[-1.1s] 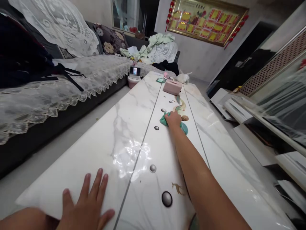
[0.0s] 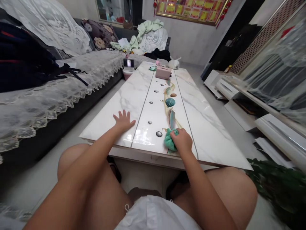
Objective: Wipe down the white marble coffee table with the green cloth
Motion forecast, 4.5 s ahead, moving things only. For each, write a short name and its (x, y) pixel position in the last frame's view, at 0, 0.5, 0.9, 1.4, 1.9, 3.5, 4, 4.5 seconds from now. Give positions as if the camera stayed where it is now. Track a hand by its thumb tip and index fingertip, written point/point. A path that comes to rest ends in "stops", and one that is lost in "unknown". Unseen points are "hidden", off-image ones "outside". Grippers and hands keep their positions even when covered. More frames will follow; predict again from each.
green cloth: (171, 140) (176, 113) (179, 105) (182, 129) (188, 143) (195, 133) (198, 131) (200, 129)
left hand: (134, 120)/(128, 112) (135, 113)/(128, 107) (134, 112)/(129, 106) (135, 111)/(130, 105) (134, 113)/(130, 107) (140, 114)/(139, 109) stops
right hand: (173, 132)/(174, 133) (175, 106)/(178, 108) (176, 99)/(179, 101) (184, 124)/(186, 126) (191, 137)/(192, 139) (199, 129)/(201, 132) unknown

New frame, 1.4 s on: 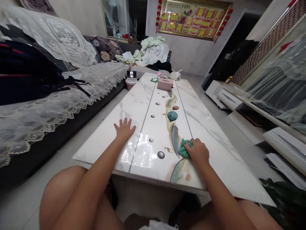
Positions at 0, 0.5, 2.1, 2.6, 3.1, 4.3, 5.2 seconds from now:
green cloth: (186, 148) (194, 166) (201, 154) (204, 151) (206, 148) (204, 132) (206, 133)
left hand: (135, 126)/(130, 120) (134, 128)/(130, 121) (141, 129)/(140, 124) (141, 130)/(140, 124) (141, 130)/(140, 124) (140, 128)/(139, 122) (140, 128)/(139, 122)
right hand: (188, 143)/(190, 145) (197, 159)/(198, 162) (205, 150)/(208, 152) unknown

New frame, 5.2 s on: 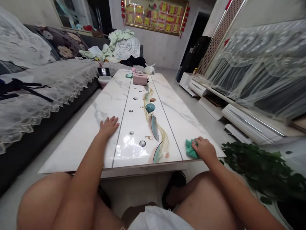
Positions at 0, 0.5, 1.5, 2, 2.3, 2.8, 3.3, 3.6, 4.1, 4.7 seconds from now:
green cloth: (180, 118) (181, 118) (187, 121) (199, 147) (205, 145) (192, 121) (193, 118) (198, 122) (204, 129) (213, 139)

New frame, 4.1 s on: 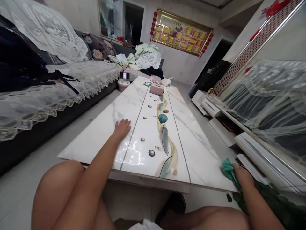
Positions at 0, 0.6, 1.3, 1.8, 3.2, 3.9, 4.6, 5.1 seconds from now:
green cloth: (215, 153) (225, 167) (205, 144) (209, 170) (180, 134) (180, 161) (173, 156) (170, 132)

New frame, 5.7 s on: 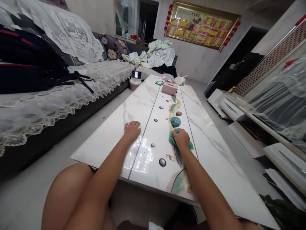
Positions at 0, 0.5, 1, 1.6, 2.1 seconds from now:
green cloth: (177, 139) (171, 161) (165, 171) (160, 154) (161, 126)
right hand: (175, 130)/(176, 132) (166, 153)/(168, 155) (156, 163)/(158, 164) (151, 145)/(153, 146) (156, 118)/(157, 119)

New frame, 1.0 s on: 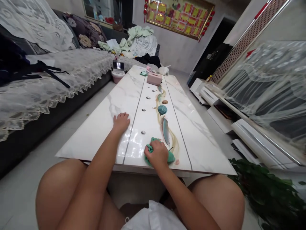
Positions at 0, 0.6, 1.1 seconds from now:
green cloth: (156, 152) (150, 139) (149, 115)
right hand: (148, 147)/(149, 148) (142, 132)/(143, 134) (144, 108)/(145, 109)

